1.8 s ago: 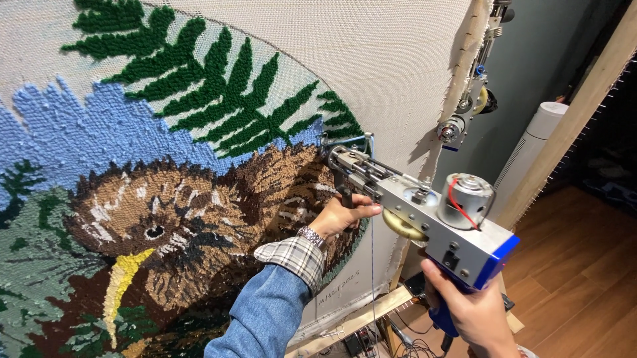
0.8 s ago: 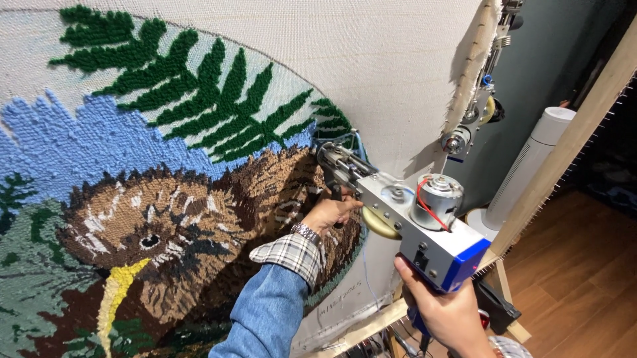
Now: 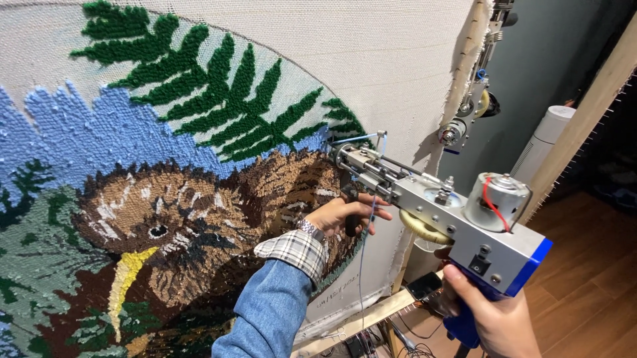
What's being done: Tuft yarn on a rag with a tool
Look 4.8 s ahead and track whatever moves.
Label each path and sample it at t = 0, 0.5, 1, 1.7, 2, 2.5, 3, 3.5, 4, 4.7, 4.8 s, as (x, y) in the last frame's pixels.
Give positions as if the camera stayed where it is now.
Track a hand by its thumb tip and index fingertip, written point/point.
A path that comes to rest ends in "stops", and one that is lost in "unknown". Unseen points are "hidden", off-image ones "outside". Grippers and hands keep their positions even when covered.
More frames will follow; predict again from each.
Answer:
silver and blue tufting gun: (450, 221) (463, 220) (438, 215) (456, 216) (454, 217) (445, 218) (444, 219) (440, 219) (409, 208) stops
left hand: (371, 209)/(386, 206) (389, 214)/(395, 213) (376, 201)/(377, 203) (323, 143)/(320, 137) (318, 152)/(320, 150) (384, 205)/(382, 204) (385, 210)/(384, 211) (387, 210)/(384, 209) (366, 194)/(363, 189) stops
right hand: (447, 270)/(453, 272) (460, 267)/(458, 256) (438, 262)/(446, 267) (455, 262)/(459, 256) (451, 262)/(457, 252) (447, 265)/(454, 245) (445, 266)/(452, 253) (438, 264)/(447, 266) (405, 249)/(412, 236) (404, 248)/(408, 246) (405, 249)/(409, 238)

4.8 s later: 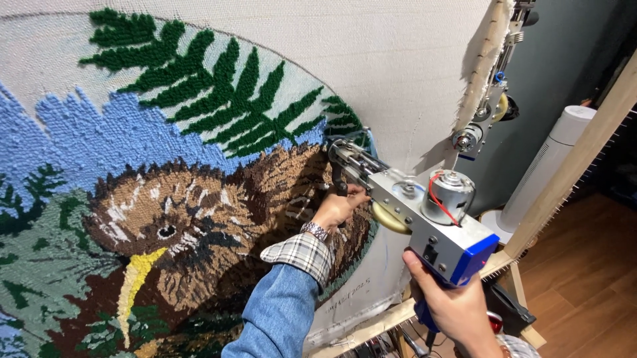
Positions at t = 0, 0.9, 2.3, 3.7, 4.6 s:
silver and blue tufting gun: (418, 215) (455, 220) (425, 221) (450, 221) (467, 224)
left hand: (367, 196)/(365, 194) (391, 208)/(394, 208) (377, 204)/(374, 200) (385, 207)/(387, 207) (350, 193)/(341, 157)
right hand: (408, 256)/(413, 245) (452, 268)/(458, 268) (418, 262)/(432, 240) (443, 264)/(452, 266) (457, 267)/(465, 271)

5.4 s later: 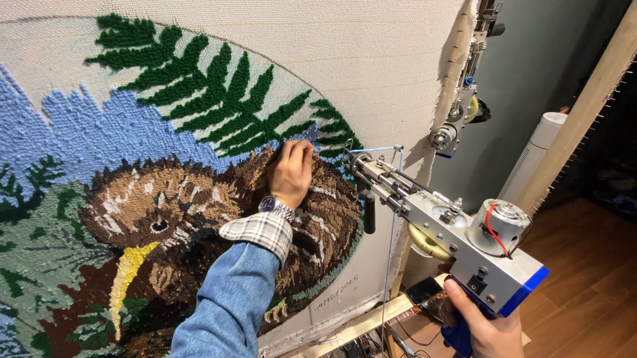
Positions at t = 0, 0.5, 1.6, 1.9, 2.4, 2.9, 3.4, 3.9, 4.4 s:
silver and blue tufting gun: (456, 237) (454, 238) (467, 243) (453, 241) (449, 239) (444, 236) (433, 227) (417, 226) (417, 227)
left hand: (310, 152)/(310, 149) (319, 157)/(316, 151) (334, 180)/(329, 184) (347, 193)/(343, 195) (389, 224)/(384, 218) (391, 226)/(386, 221) (385, 220)/(381, 216) (370, 210)/(368, 208) (369, 207)/(368, 202)
right hand: (448, 282)/(462, 274) (445, 285)/(457, 281) (460, 288)/(470, 284) (453, 289)/(462, 282) (445, 291)/(452, 291) (442, 288)/(448, 289) (430, 277)/(440, 274) (410, 274)/(420, 250) (409, 275)/(422, 251)

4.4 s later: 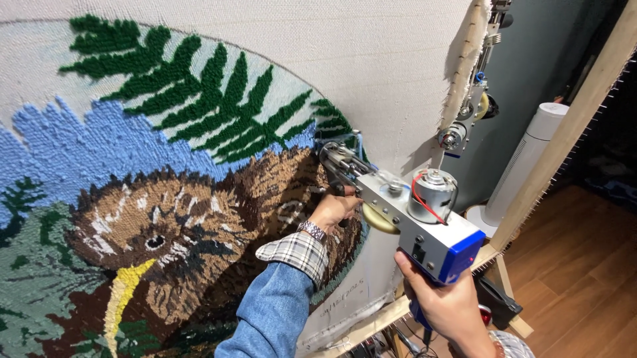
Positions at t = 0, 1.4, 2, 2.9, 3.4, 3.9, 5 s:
silver and blue tufting gun: (408, 216) (425, 217) (411, 217) (408, 224) (433, 227) (436, 226) (426, 228)
left hand: (362, 200)/(360, 195) (372, 209)/(375, 209) (364, 207)/(364, 208) (356, 198)/(347, 212) (373, 212)/(376, 214) (378, 216)/(379, 212) (371, 214)/(368, 215)
right hand: (401, 260)/(414, 238) (422, 262)/(431, 269) (409, 258)/(417, 254) (402, 267)/(415, 245) (431, 272)/(445, 260) (434, 272)/(445, 262) (424, 272)/(436, 255)

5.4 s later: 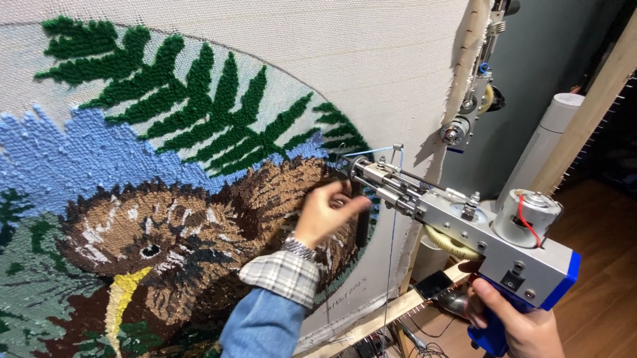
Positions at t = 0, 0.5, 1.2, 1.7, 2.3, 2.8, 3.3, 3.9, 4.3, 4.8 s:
silver and blue tufting gun: (478, 234) (472, 229) (449, 225) (445, 227) (411, 233) (408, 230) (414, 230) (437, 237) (426, 232) (408, 227)
left hand: (366, 200)/(360, 184) (318, 150)/(317, 145) (366, 221)/(365, 196) (379, 208)/(369, 212) (359, 206)/(357, 203) (356, 200)/(348, 198) (355, 205)/(349, 211) (375, 221)/(373, 219) (373, 218)/(368, 217) (364, 205)/(360, 209)
right hand: (478, 281)/(479, 286) (470, 273)/(470, 282) (450, 276)/(452, 271) (443, 275)/(447, 276) (404, 287)/(412, 265) (398, 284)/(409, 261) (406, 278)/(418, 273) (435, 287)/(441, 281) (424, 281)/(433, 291) (404, 281)/(414, 248)

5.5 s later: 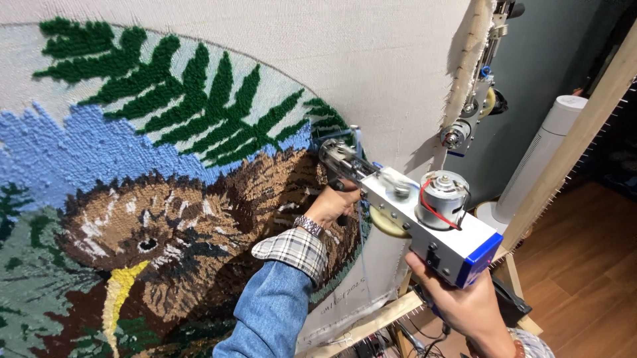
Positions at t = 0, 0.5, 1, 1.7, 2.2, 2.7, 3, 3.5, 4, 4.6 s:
silver and blue tufting gun: (417, 219) (449, 220) (444, 222) (420, 214) (421, 215) (459, 216) (449, 215) (436, 205) (416, 201) (418, 199)
left hand: (362, 194)/(362, 195) (382, 202)/(386, 203) (386, 213)/(384, 209) (371, 197)/(369, 198) (369, 194)/(369, 195) (385, 200)/(389, 202) (386, 207)/(386, 204) (384, 200)/(380, 198) (372, 191)/(364, 188) (366, 190)/(365, 191)
right hand: (412, 265)/(428, 236) (448, 266)/(455, 260) (445, 269)/(456, 249) (419, 261)/(428, 235) (420, 260)/(431, 234) (457, 262)/(464, 261) (450, 262)/(456, 253) (436, 248)/(446, 234) (413, 248)/(426, 217) (415, 245)/(423, 224)

